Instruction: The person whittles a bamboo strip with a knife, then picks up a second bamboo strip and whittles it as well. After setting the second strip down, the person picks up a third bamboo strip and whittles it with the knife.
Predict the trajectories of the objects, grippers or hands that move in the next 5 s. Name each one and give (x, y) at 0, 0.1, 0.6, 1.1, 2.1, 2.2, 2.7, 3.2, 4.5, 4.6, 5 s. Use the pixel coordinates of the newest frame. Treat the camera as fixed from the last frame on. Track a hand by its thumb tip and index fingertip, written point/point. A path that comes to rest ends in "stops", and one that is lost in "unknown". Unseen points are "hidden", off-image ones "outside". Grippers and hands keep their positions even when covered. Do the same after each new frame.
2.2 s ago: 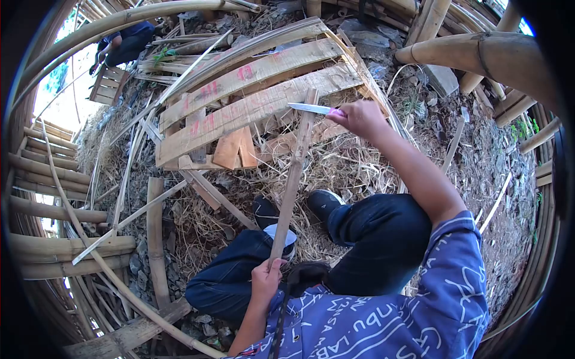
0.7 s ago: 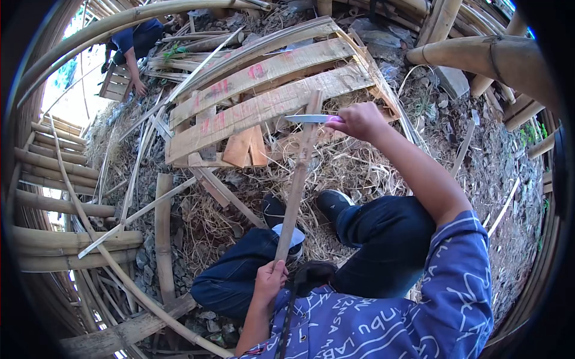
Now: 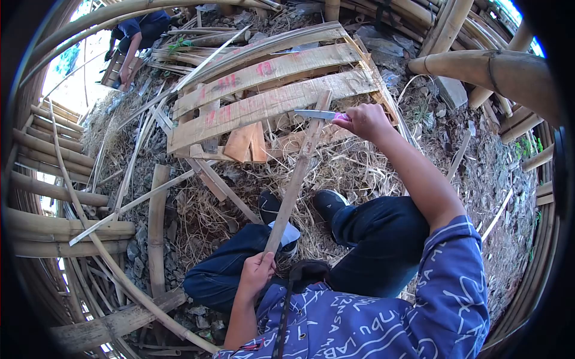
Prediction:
pink-handled knife: (327, 115) (328, 115) (335, 103) (287, 135) (277, 134) (275, 131) (289, 127) (303, 110) (309, 116) (309, 116) (316, 102)
flat bamboo strip: (290, 197) (290, 197) (265, 197) (272, 194) (274, 197) (274, 197) (273, 187) (270, 187) (263, 204) (262, 204) (241, 218)
left hand: (270, 249)/(273, 264) (269, 251)/(271, 266) (248, 262)/(251, 276) (257, 256)/(260, 266) (256, 265)/(255, 272) (255, 261)/(256, 267) (260, 247)/(259, 250) (255, 248)/(257, 258) (242, 267)/(246, 278) (241, 267)/(244, 278) (225, 282)/(229, 292)
right hand: (333, 121)/(354, 121) (333, 121)/(354, 120) (343, 110)/(355, 115) (295, 138)/(306, 138) (287, 136)/(300, 140) (286, 134)/(298, 139) (297, 130)/(310, 131) (309, 115)/(324, 116) (315, 120)/(331, 121) (314, 121)/(332, 121) (321, 105)/(339, 111)

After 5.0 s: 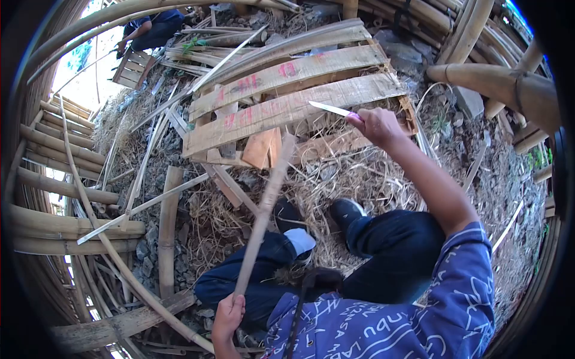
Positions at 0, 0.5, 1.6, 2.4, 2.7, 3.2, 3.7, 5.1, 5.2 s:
pink-handled knife: (341, 111) (349, 109) (326, 131) (359, 108) (349, 146) (339, 178) (327, 178) (350, 123) (335, 135)
flat bamboo strip: (259, 228) (278, 197) (295, 200) (250, 214) (250, 200) (270, 194) (281, 190) (290, 198) (287, 197)
left hand: (241, 292)/(244, 303) (254, 265)/(258, 283) (269, 264)/(272, 274) (235, 281)/(239, 294) (230, 270)/(234, 287) (248, 260)/(251, 277) (255, 255)/(257, 273) (267, 258)/(261, 267) (268, 258)/(262, 265)
right hand: (347, 115)/(364, 122) (359, 117)/(367, 122) (335, 135)/(353, 133) (363, 115)/(378, 116) (359, 148)/(372, 142) (354, 179)/(341, 140) (345, 166)/(347, 159) (359, 127)/(371, 138) (350, 137)/(362, 142)

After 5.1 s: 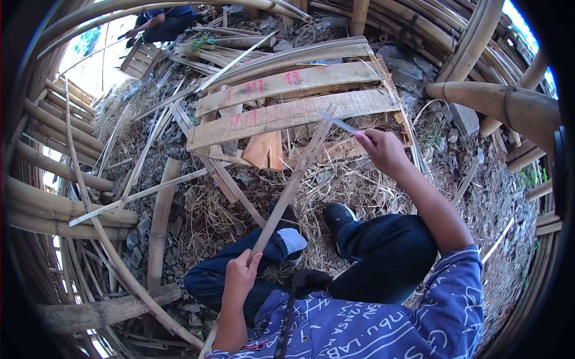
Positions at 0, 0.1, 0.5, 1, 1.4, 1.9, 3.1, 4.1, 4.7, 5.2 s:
pink-handled knife: (349, 128) (334, 138) (338, 142) (327, 140) (339, 177) (334, 186) (355, 105) (374, 94) (266, 212) (273, 220)
flat bamboo strip: (287, 196) (284, 194) (281, 193) (283, 198) (277, 193) (294, 197) (296, 189) (239, 217) (249, 222) (276, 234)
left hand: (261, 251)/(254, 260) (262, 251)/(255, 258) (258, 255)/(259, 262) (262, 252)/(263, 265) (262, 255)/(261, 266) (292, 268)/(280, 265) (293, 229)/(267, 210) (191, 272)/(183, 269) (235, 257)/(217, 260) (256, 262)/(256, 271)
right hand: (357, 132)/(367, 144) (348, 141)/(358, 147) (350, 146)/(357, 150) (341, 147)/(358, 150) (341, 167)/(359, 116) (327, 186)/(336, 185) (341, 128)/(347, 143) (365, 112)/(360, 110) (279, 217)/(294, 210) (286, 223)/(295, 215)

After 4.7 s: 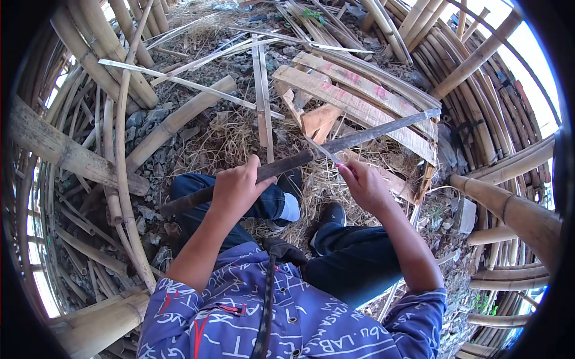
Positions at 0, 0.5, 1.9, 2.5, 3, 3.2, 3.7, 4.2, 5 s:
pink-handled knife: (329, 156) (323, 168) (338, 179) (390, 150) (318, 182) (322, 182) (374, 148) (303, 181) (362, 157)
flat bamboo strip: (308, 155) (321, 179) (323, 182) (309, 160) (327, 162) (329, 162) (336, 170) (316, 162) (312, 173)
left hand: (271, 176)/(254, 168) (289, 190)/(275, 202) (295, 199)/(286, 214) (266, 193)/(261, 211) (306, 190)/(294, 206) (315, 197)/(302, 209) (308, 217)/(299, 221) (295, 203)/(287, 209) (273, 218)/(266, 217)
right hand: (341, 164)/(346, 171) (335, 176)/(339, 177) (347, 186)/(362, 187) (395, 157)/(400, 169) (326, 188)/(339, 192) (330, 188)/(341, 189) (385, 159)/(383, 168) (316, 188)/(327, 193) (368, 163)/(374, 169)

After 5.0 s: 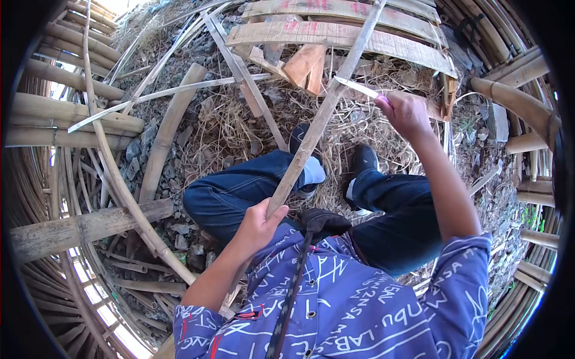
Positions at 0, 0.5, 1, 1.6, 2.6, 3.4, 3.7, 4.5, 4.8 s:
pink-handled knife: (367, 92) (305, 147) (365, 91) (295, 143) (309, 133) (315, 130) (318, 131) (410, 92) (392, 93)
flat bamboo strip: (314, 135) (308, 128) (307, 141) (311, 125) (307, 129) (309, 130) (310, 133) (294, 144) (287, 139)
left hand: (287, 205)/(281, 203) (289, 195)/(274, 194) (277, 221)/(262, 219) (275, 202)/(259, 204) (270, 207)/(255, 209) (272, 210)/(255, 214) (272, 213)/(257, 217) (253, 230)/(239, 234) (249, 227)/(234, 231)
right hand: (377, 98)/(387, 101) (316, 154)/(336, 151) (373, 99)/(376, 106) (308, 151)/(327, 158) (316, 141)/(337, 139) (323, 138)/(346, 135) (327, 141)/(350, 136) (398, 105)/(408, 113) (396, 108)/(400, 119)

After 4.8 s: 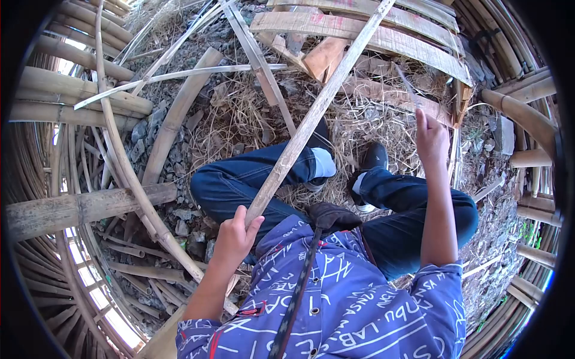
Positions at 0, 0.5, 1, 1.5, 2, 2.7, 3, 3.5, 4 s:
pink-handled knife: (412, 93) (300, 146) (355, 114) (326, 137) (407, 97) (308, 137) (343, 96) (361, 97) (321, 128)
flat bamboo strip: (307, 127) (325, 130) (326, 130) (330, 125) (315, 129) (317, 126) (317, 129) (315, 122) (318, 120)
left hand: (262, 215)/(246, 218) (283, 209)/(266, 213) (279, 212)/(263, 215) (284, 210)/(268, 213) (263, 228)/(249, 232) (272, 220)/(259, 226) (269, 228)/(257, 232) (258, 225)/(246, 230) (258, 224)/(248, 230)
right hand: (416, 108)/(418, 120) (307, 158)/(326, 162) (360, 127)/(371, 135) (338, 145)/(356, 147) (410, 100)/(414, 113) (319, 147)/(338, 151) (353, 109)/(368, 119) (368, 107)/(374, 125) (331, 135)/(350, 143)

